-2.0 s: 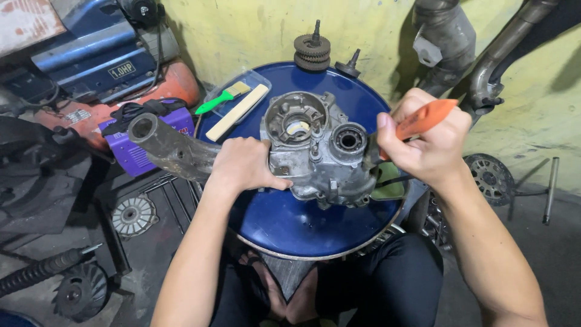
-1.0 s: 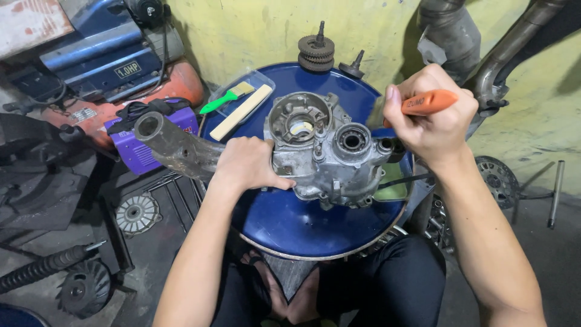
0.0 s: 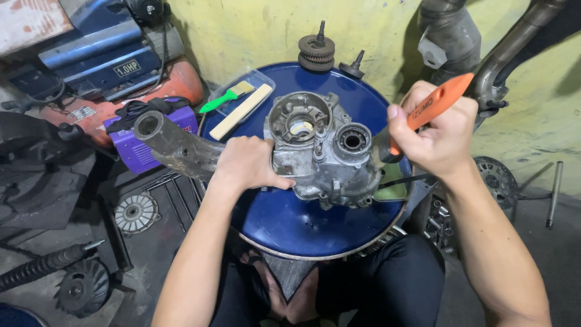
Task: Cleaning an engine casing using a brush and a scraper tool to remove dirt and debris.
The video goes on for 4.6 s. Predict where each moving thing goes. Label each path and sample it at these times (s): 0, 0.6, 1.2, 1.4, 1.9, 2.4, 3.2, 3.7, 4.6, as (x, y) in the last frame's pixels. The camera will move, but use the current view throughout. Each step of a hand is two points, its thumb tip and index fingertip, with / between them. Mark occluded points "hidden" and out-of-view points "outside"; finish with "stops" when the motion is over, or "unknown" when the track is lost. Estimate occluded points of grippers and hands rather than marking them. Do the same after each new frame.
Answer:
orange-handled paintbrush: (413, 121) (413, 99) (407, 68) (399, 67) (398, 83) (415, 86) (388, 81) (392, 74) (436, 136)
right hand: (392, 102)/(407, 129) (390, 80)/(399, 107) (392, 51)/(394, 78) (381, 56)/(379, 71) (378, 73)/(379, 85) (401, 65)/(412, 97) (379, 65)/(391, 87) (380, 55)/(394, 75) (427, 111)/(417, 128)

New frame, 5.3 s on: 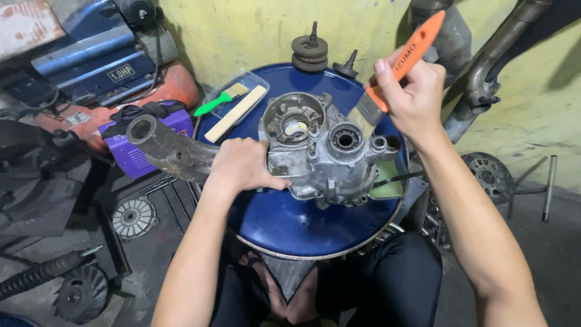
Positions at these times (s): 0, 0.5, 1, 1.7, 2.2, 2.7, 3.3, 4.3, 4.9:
orange-handled paintbrush: (393, 76) (365, 62) (372, 70) (337, 79) (326, 91) (336, 74) (329, 86) (322, 95) (326, 76)
right hand: (381, 61)/(374, 77) (346, 63)/(347, 66) (353, 85)/(359, 82) (323, 106)/(326, 99) (312, 110)/(315, 107) (322, 86)/(329, 84) (311, 102)/(323, 104) (307, 113)/(315, 110) (311, 88)/(321, 94)

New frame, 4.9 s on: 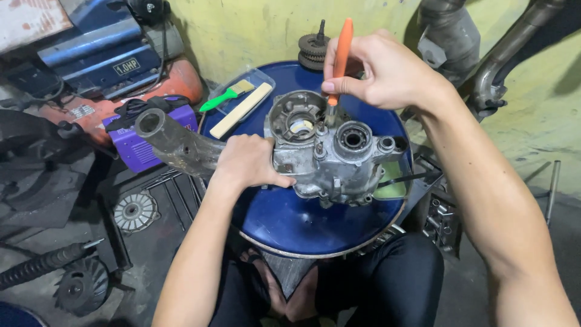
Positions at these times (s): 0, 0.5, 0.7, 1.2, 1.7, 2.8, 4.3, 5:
orange-handled paintbrush: (339, 74) (329, 113) (334, 124) (338, 104) (332, 100) (340, 100) (336, 107) (331, 102)
right hand: (323, 86)/(332, 92) (313, 129)/(323, 132) (315, 142)/(327, 139) (319, 122)/(327, 121) (316, 119)/(324, 117) (325, 111)/(338, 108) (323, 119)/(330, 115) (320, 111)/(334, 107)

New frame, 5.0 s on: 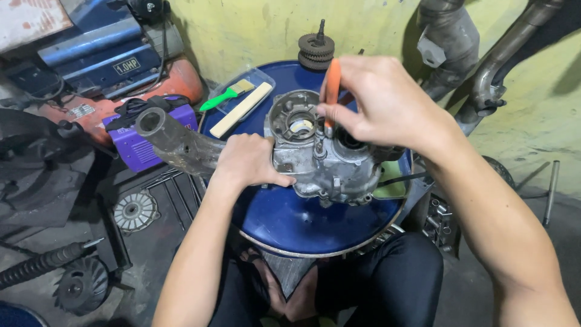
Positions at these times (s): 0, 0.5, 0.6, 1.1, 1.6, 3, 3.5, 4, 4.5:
orange-handled paintbrush: (331, 101) (337, 131) (335, 136) (337, 121) (332, 97) (338, 124) (338, 96) (336, 105) (336, 120)
right hand: (320, 109)/(334, 105) (318, 146)/(324, 136) (316, 156)/(322, 144) (323, 131)/(334, 125) (322, 98)/(335, 91) (323, 134)/(333, 128) (326, 104)/(338, 100) (322, 112)/(342, 108) (323, 127)/(335, 128)

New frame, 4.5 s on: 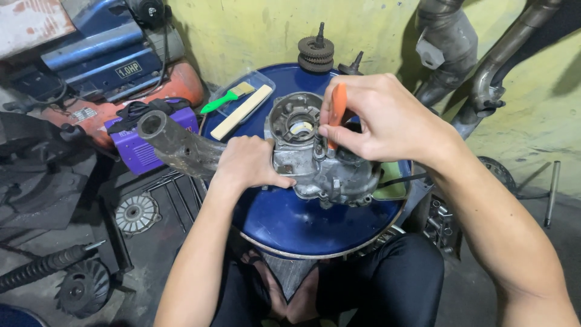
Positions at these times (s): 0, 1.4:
orange-handled paintbrush: (335, 122) (318, 122)

